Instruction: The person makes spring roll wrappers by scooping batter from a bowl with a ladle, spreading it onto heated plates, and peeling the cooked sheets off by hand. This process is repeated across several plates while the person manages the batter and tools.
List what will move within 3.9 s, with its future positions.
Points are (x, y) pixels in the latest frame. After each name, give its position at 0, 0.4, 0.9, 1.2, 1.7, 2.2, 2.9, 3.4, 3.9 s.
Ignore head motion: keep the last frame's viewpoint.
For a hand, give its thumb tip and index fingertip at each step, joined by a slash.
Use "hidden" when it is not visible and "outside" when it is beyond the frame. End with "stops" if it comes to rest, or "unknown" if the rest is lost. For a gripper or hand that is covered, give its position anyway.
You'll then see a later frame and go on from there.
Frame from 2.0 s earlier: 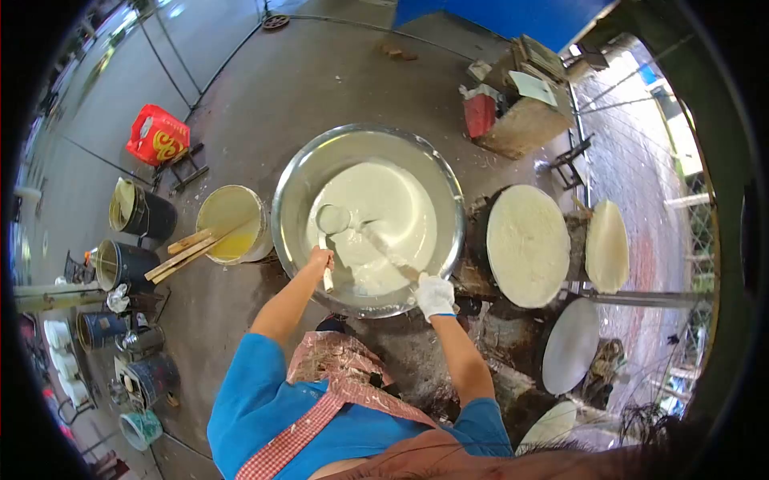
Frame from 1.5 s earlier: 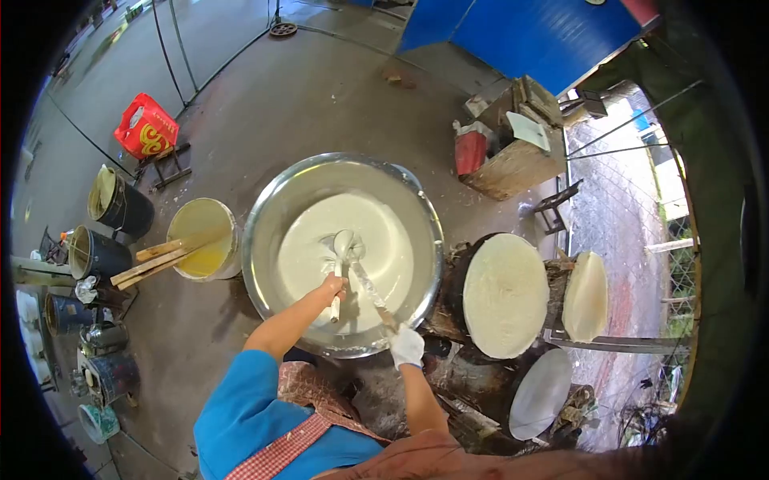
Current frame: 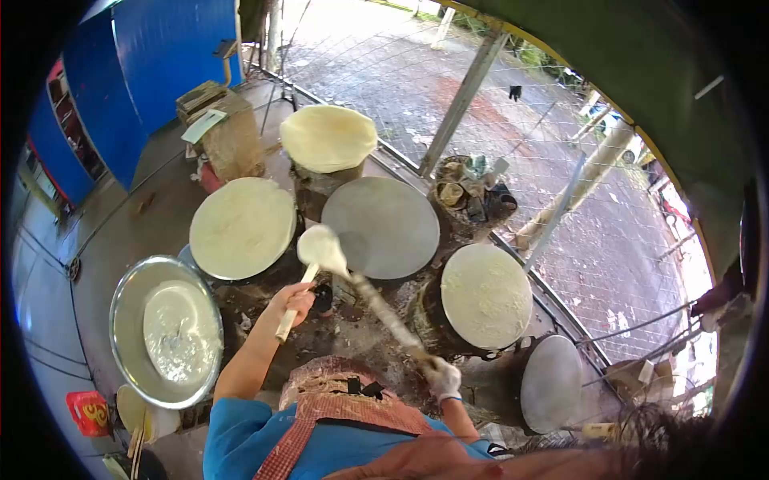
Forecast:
metal ladle with white handle: (310, 274) (385, 210) (360, 158) (307, 244) (301, 252) (287, 285) (279, 313) (272, 338) (251, 343)
long flat wooden spreader: (387, 316) (420, 247) (430, 230) (424, 226) (378, 229) (415, 223) (388, 236) (389, 234) (425, 286)
left hand: (303, 283)/(309, 282) (381, 228)/(379, 214) (354, 187)/(352, 161) (298, 271)/(299, 246) (289, 280)/(290, 254) (292, 318)/(282, 297) (290, 343)/(281, 329) (286, 364)/(276, 352) (256, 370)/(253, 357)
right hand: (421, 363)/(426, 358) (429, 286)/(434, 286) (420, 256)/(421, 259) (412, 248)/(414, 249) (389, 251)/(389, 255) (428, 245)/(425, 243) (423, 250)/(419, 248) (428, 242)/(422, 242) (394, 284)/(395, 282)

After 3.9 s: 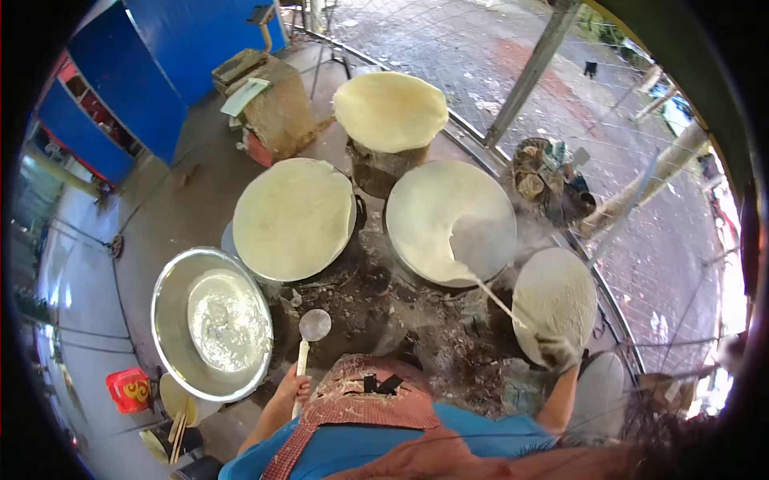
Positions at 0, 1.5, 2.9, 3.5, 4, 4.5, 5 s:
metal ladle with white handle: (304, 350) (330, 334) (334, 293) (422, 270) (439, 289) (503, 221) (482, 246)
long flat wooden spreader: (499, 302) (443, 299) (509, 276) (465, 306) (494, 268) (530, 261) (547, 245)
left hand: (308, 380)/(305, 364) (326, 365)/(323, 362) (329, 310)/(321, 321) (421, 286)/(417, 291) (438, 290)/(438, 297) (506, 228)/(498, 236) (466, 255)/(475, 262)
right hand: (466, 297)/(467, 293) (459, 310)/(461, 312) (503, 301)/(504, 303) (459, 330)/(461, 329) (483, 333)/(486, 327) (524, 307)/(521, 304) (527, 310)/(528, 306)

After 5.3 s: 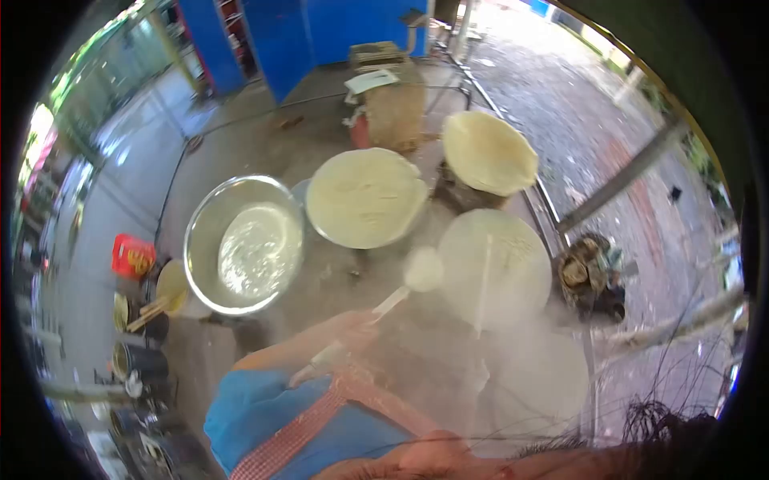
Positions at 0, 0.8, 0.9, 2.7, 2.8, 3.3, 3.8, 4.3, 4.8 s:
metal ladle with white handle: (393, 299) (231, 286) (229, 290) (226, 265) (213, 257) (234, 258) (214, 222) (141, 179) (226, 227)
long flat wooden spreader: (484, 294) (312, 252) (307, 238) (372, 152) (296, 193) (249, 252) (252, 238) (214, 171) (268, 276)
left hand: (377, 314)/(384, 321) (223, 299)/(231, 295) (221, 302)/(228, 298) (226, 280)/(233, 273) (216, 273)/(222, 267) (237, 264)/(235, 263) (217, 232)/(218, 235) (146, 207)/(146, 192) (215, 248)/(219, 246)
right hand: (473, 344)/(474, 334) (351, 281)/(354, 264) (348, 253)/(348, 236) (401, 186)/(405, 182) (329, 208)/(337, 204) (266, 259)/(277, 258) (266, 266)/(277, 261) (244, 228)/(247, 218) (275, 331)/(289, 328)

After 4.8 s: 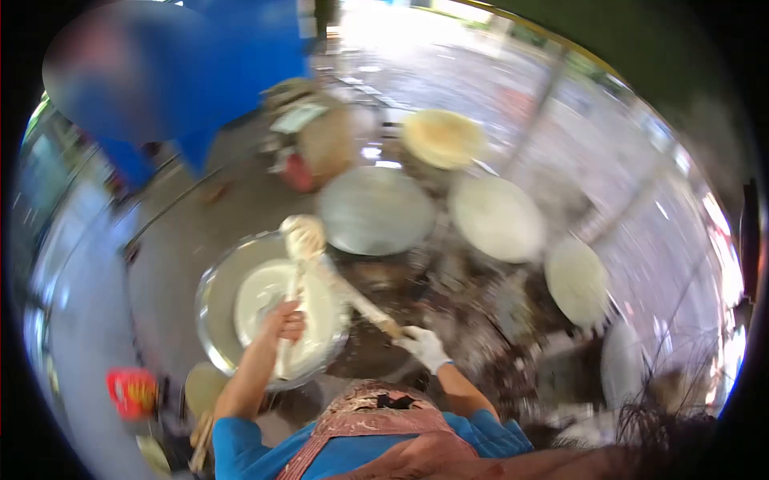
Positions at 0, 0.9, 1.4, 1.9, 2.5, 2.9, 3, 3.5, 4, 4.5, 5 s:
metal ladle with white handle: (297, 274) (641, 347) (639, 346) (625, 325) (613, 321) (612, 316) (610, 316) (599, 317) (592, 316) (583, 307) (577, 291)
long flat wooden spreader: (358, 301) (623, 417) (635, 397) (636, 376) (629, 362) (634, 362) (630, 391) (640, 359) (629, 359) (619, 364) (608, 345)
left hand: (294, 302)/(296, 299) (632, 355)/(632, 354) (627, 344)/(638, 344) (611, 323)/(624, 320) (599, 319)/(611, 315) (601, 325)/(603, 317) (599, 326)/(600, 320) (590, 330)/(589, 322) (586, 331)/(584, 321) (577, 323)/(575, 313) (567, 299)/(569, 292)
right hand: (400, 343)/(403, 335) (599, 441)/(598, 444) (614, 404)/(613, 405) (627, 385)/(625, 390) (620, 379)/(619, 379) (624, 387)/(622, 387) (626, 398)/(624, 396) (632, 386)/(629, 385) (629, 388)/(625, 385) (622, 396)/(619, 395) (591, 368)/(588, 372)

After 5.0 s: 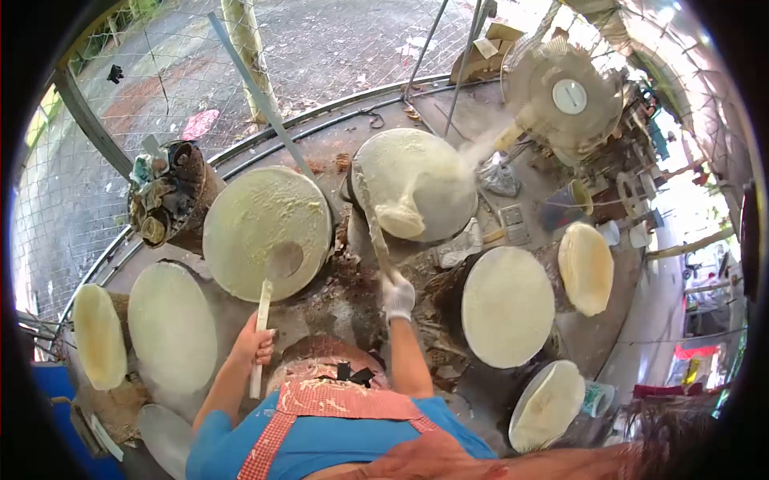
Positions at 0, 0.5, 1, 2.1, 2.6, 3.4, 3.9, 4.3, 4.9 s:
metal ladle with white handle: (267, 298) (255, 304) (285, 289) (280, 285) (324, 225) (364, 268) (304, 370) (297, 389) (425, 410)
long flat wooden spreader: (374, 228) (414, 248) (457, 232) (434, 234) (468, 227) (403, 247) (347, 255) (307, 299) (531, 381)
left hand: (271, 336)/(265, 311) (264, 347)/(256, 323) (289, 332)/(285, 306) (278, 312)/(279, 299) (321, 244)/(313, 253) (356, 282)/(368, 280) (304, 385)/(314, 381) (293, 409)/(305, 404) (406, 417)/(419, 420)
right hand: (392, 278)/(396, 277) (415, 280)/(420, 280) (450, 252)/(450, 255) (440, 253)/(441, 250) (460, 253)/(462, 254) (423, 315)/(428, 311) (378, 298)/(376, 290) (351, 342)/(347, 333) (515, 425)/(525, 424)

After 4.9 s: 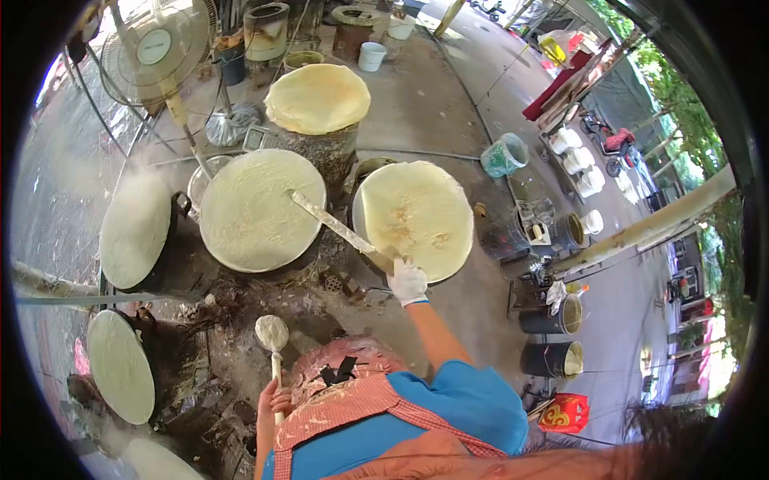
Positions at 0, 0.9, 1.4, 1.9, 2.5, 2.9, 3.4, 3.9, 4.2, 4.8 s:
metal ladle with white handle: (276, 359) (237, 347) (235, 340) (247, 403) outside outside (426, 476) outside outside outside
long flat wooden spreader: (342, 230) (368, 123) (379, 85) (275, 108) outside outside outside outside outside outside
thin round spring roll wrapper: (415, 221) (350, 96) (316, 99) (291, 103) hidden hidden hidden hidden hidden hidden
left hand: (272, 380)/(281, 372) (244, 370)/(247, 359) (235, 345)/(240, 333) (263, 415)/(261, 406) outside (429, 478)/(431, 475) (419, 475)/(420, 473) outside outside outside
right hand: (388, 274)/(397, 263) (377, 42)/(381, 45) (356, 109)/(357, 115) (294, 140)/(299, 138) outside/(264, 477) outside outside outside outside outside

